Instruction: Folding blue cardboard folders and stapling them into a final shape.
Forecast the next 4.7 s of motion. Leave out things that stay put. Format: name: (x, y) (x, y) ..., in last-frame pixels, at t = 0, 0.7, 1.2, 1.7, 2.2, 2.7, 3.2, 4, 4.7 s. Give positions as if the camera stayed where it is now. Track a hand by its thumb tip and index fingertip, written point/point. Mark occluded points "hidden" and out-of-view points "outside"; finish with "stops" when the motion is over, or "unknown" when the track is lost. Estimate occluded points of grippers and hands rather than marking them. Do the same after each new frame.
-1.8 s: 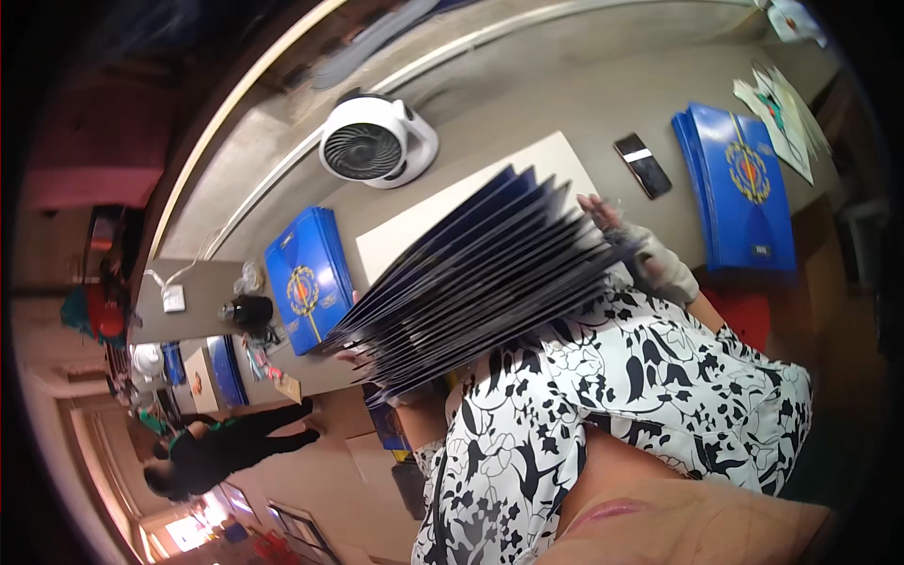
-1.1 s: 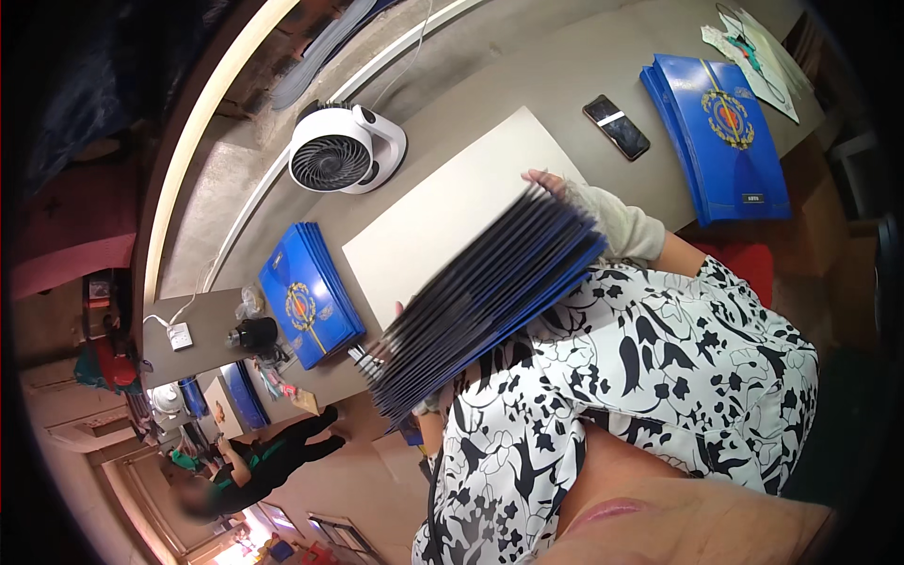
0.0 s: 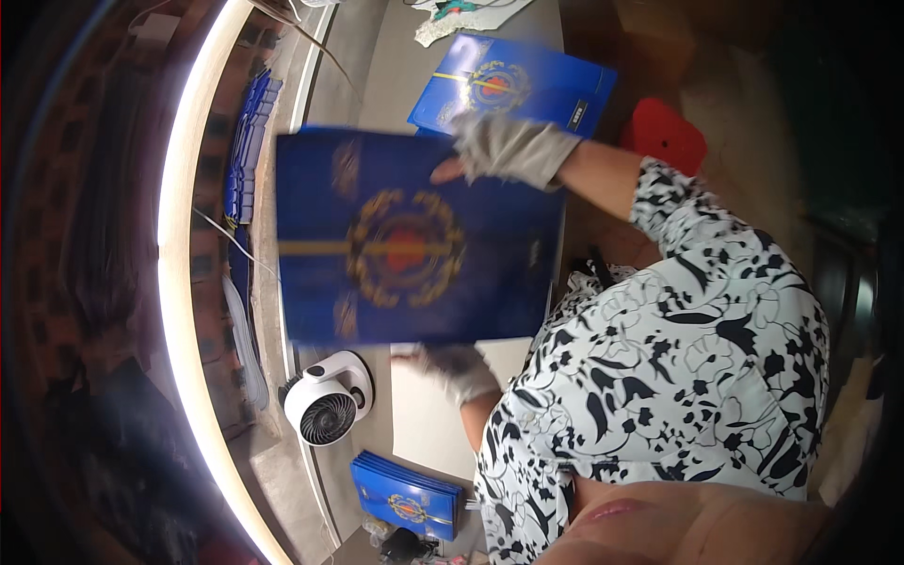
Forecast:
bundle of blue cardboard folders: (412, 240) (463, 228) (466, 180) (313, 167) stops
light blue stapler: hidden hidden outside outside (462, 552) (433, 475) (412, 413) (427, 430) (420, 432)
black-handled scissors: hidden hidden hidden (508, 529) (508, 529) (470, 476) (463, 527) (449, 546) (449, 546)
blue folder with gold emblem: (404, 503) (404, 503) (404, 503) (404, 503) (404, 503) (404, 503) (404, 503) (392, 477) (393, 464)
left hand: (397, 352)/(408, 314) (455, 256)/(444, 271) (462, 315)/(425, 329) (490, 548)/outside (485, 481)/(474, 508) (508, 454)/(478, 451) (478, 506)/(461, 521) (445, 462)/(419, 464) (449, 445)/(421, 456)
right hand: (448, 181)/(463, 151) (501, 172)/(511, 149) (478, 121)/(492, 105) (431, 431)/(403, 427) (498, 481)/(484, 460) (473, 433)/(463, 425) (440, 393)/(430, 385) (470, 394)/(466, 385) (458, 396)/(456, 383)

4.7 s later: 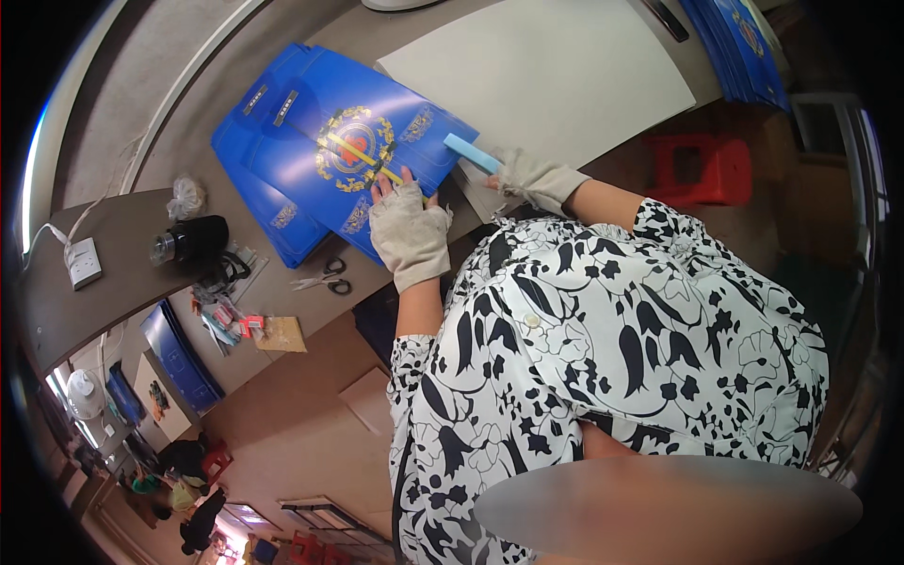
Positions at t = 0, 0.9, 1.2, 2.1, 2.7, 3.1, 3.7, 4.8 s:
light blue stapler: (477, 157) (448, 196) (488, 187) (565, 128) (565, 169) (585, 170) (600, 164) (575, 153)
blue folder with gold emblem: (353, 147) (358, 123) (384, 114) (491, 95) (523, 63) (541, 55) (553, 54) (577, 44)
left hand: (428, 195)/(399, 172) (410, 200)/(394, 185) (340, 210)/(333, 209) (334, 161)/(329, 173) (455, 163)/(461, 160) (512, 147)/(524, 156) (534, 151)/(545, 160) (519, 141)/(510, 139)
right hand: (490, 179)/(496, 170) (469, 215)/(472, 212) (516, 204)/(515, 191) (522, 150)/(517, 156) (545, 203)/(547, 184) (550, 210)/(562, 198) (565, 202)/(582, 189) (546, 200)/(553, 180)

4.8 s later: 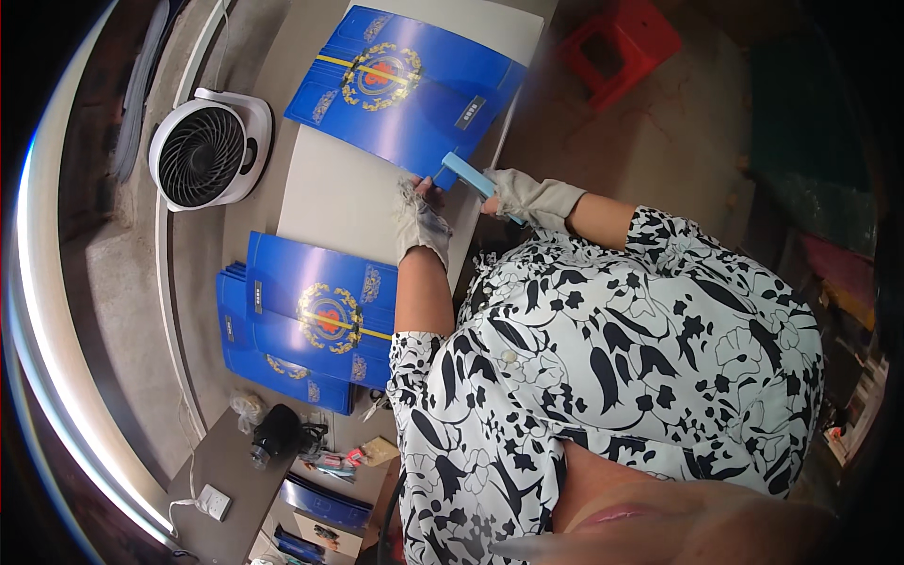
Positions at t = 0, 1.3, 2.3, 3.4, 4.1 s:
light blue stapler: (473, 178) (451, 215) (438, 164) (437, 235) (434, 202)
blue folder with gold emblem: (326, 311) (326, 277) (339, 234) (331, 217) (306, 226)
left hand: (427, 177)/(419, 178) (423, 294)/(399, 268) (390, 301)/(381, 298) (399, 265)/(389, 260) (377, 265)/(384, 267)
right hand: (483, 210)/(478, 186) (476, 230)/(472, 221) (460, 177)/(464, 177) (464, 250)/(461, 241) (449, 222)/(439, 203)

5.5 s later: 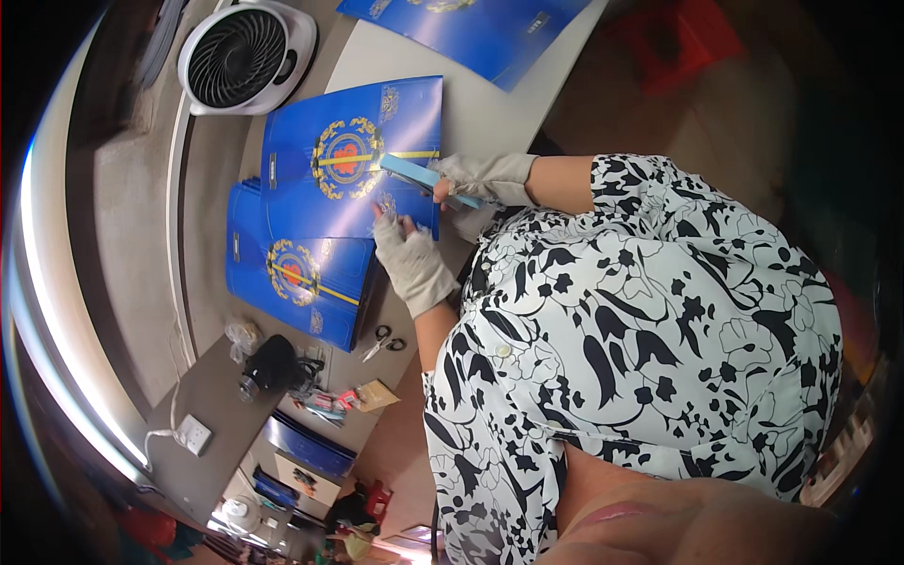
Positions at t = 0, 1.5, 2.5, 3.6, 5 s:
light blue stapler: (420, 175) (475, 182) (450, 195) (508, 145) (457, 159)
blue folder with gold emblem: (347, 160) (337, 162) (338, 176) (382, 139) (335, 170)
left hand: (410, 219)/(385, 202) (404, 219)/(407, 214) (416, 213)/(413, 209) (290, 169)/(291, 166) (407, 206)/(411, 200)
right hand: (436, 198)/(427, 190) (489, 182)/(493, 192) (474, 216)/(481, 193) (520, 167)/(523, 170) (474, 177)/(469, 162)

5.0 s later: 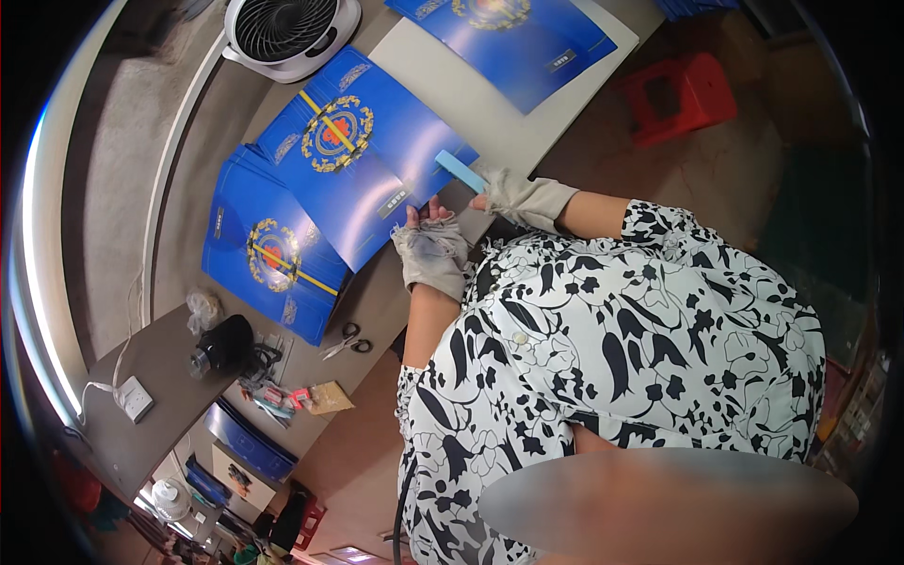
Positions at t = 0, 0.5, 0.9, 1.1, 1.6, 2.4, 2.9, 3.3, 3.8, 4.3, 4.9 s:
light blue stapler: (465, 174) (494, 149) (468, 206) (471, 206) (562, 177) (575, 86) (461, 189) (435, 195) (448, 177) (458, 164) (441, 220)
blue folder with gold emblem: (356, 153) (389, 131) (399, 124) (400, 124) (458, 98) (489, 23) stops
blue folder with gold emblem: (274, 253) (274, 253) (274, 253) (274, 253) (274, 253) (283, 246) (320, 233) (320, 230) (331, 208) (344, 187) (351, 163)
left hand: (407, 210)/(412, 204) (391, 227)/(386, 225) (420, 205)/(428, 213) (423, 204)/(426, 206) (469, 167)/(463, 156) (348, 291)/(325, 264) (405, 272)/(383, 246) (408, 268)/(385, 243) unknown
right hand: (478, 194)/(475, 179) (495, 181)/(494, 169) (484, 235)/(489, 222) (486, 231)/(485, 215) (560, 198)/(557, 193) (569, 81)/(564, 96) (482, 203)/(480, 195) (457, 214)/(459, 199) (465, 202)/(468, 189) (476, 182)/(480, 176) (461, 237)/(461, 225)

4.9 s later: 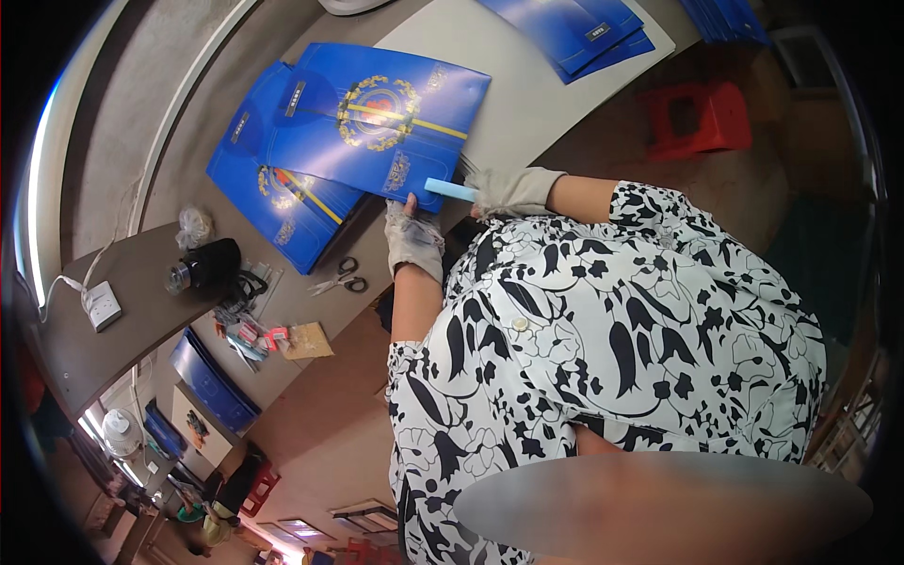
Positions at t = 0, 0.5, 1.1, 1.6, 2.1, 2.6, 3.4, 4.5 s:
light blue stapler: (453, 191) (541, 152) (548, 144) (494, 169) (496, 154) (478, 171) (486, 177) (530, 134)
blue folder with gold emblem: (377, 116) (411, 101) (355, 102) (376, 119) (388, 114) (415, 86) (433, 76) (568, 7)
left hand: (411, 193)/(403, 182) (291, 139)/(269, 145) (315, 174)/(318, 168) (422, 177)/(433, 174) (401, 190)/(419, 186) (421, 188)/(414, 187) (408, 176)/(415, 160) (338, 239)/(307, 210)
right hand: (470, 211)/(472, 200) (538, 173)/(538, 175) (537, 157)/(538, 150) (497, 198)/(507, 184) (497, 174)/(501, 168) (479, 196)/(481, 186) (499, 213)/(504, 191) (521, 146)/(523, 147)

